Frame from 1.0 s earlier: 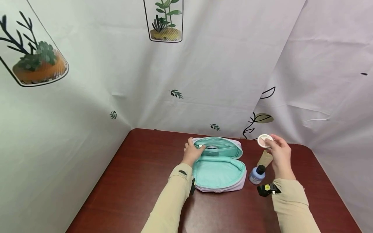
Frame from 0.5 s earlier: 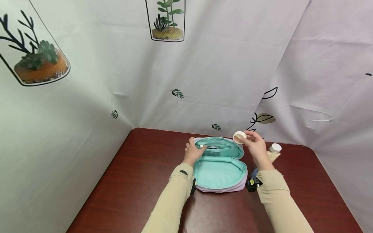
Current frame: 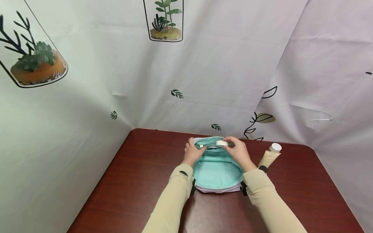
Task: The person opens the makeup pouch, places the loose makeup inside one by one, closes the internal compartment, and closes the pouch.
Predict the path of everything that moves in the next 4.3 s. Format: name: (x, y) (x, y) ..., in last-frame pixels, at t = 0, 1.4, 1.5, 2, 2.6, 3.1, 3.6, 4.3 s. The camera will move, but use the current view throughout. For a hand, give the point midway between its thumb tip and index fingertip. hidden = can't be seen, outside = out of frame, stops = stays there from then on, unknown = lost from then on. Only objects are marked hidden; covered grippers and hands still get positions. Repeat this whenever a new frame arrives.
small round white compact: (222, 143) (225, 150) (225, 150) (225, 152) hidden hidden hidden hidden
right hand: (222, 145) (225, 153) (225, 154) (227, 154) (250, 141) (273, 145) (275, 146) (275, 147)

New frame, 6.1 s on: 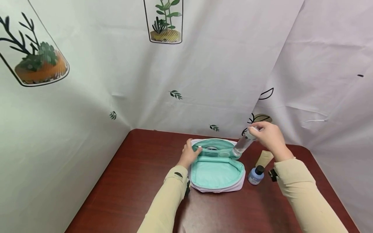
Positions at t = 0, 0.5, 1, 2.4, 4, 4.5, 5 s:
clear bottle with white cap: (245, 142) (220, 159) (209, 159) (210, 164) stops
cream tube with gold cap: (265, 159) (265, 159) (265, 159) (265, 159) (261, 150) (236, 153) (212, 165)
right hand: (249, 129) (226, 154) (216, 157) (221, 166) (262, 149) (241, 151) (219, 163)

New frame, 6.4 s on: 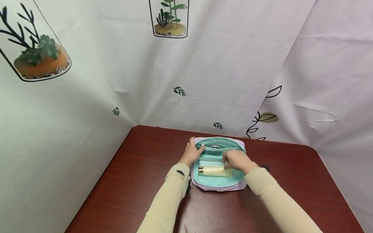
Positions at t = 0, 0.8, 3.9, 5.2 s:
blue bottle with black cap: (265, 169) (261, 176) (218, 181) (218, 181)
right hand: (225, 168) (261, 174) (242, 149) (241, 151)

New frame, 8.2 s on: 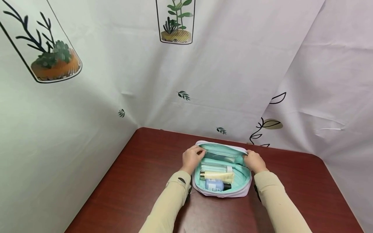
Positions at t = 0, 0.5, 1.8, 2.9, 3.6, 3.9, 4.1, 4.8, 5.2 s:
lilac makeup pouch with mint lining: (222, 170) (222, 170) (221, 169) (222, 174) (223, 179) (224, 179) (223, 178) stops
left hand: (203, 152) (196, 153) (188, 151) (194, 157) (194, 172) (195, 169) (196, 168) (202, 159) (198, 161)
right hand: (245, 156) (245, 156) (243, 159) (251, 167) (251, 184) (244, 167) (223, 165) unknown

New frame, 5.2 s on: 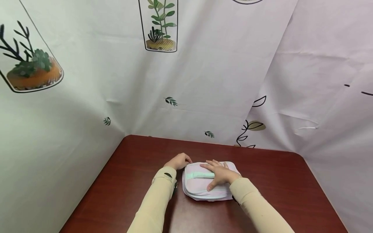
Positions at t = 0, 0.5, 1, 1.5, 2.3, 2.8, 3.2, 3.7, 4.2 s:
left hand: (188, 166) (184, 164) (177, 172) (175, 180) (183, 192) (183, 168) (190, 156) (187, 161) (186, 177)
right hand: (202, 179) (202, 179) (202, 178) (202, 178) (205, 176) (212, 177) (212, 178) (205, 177) (206, 175)

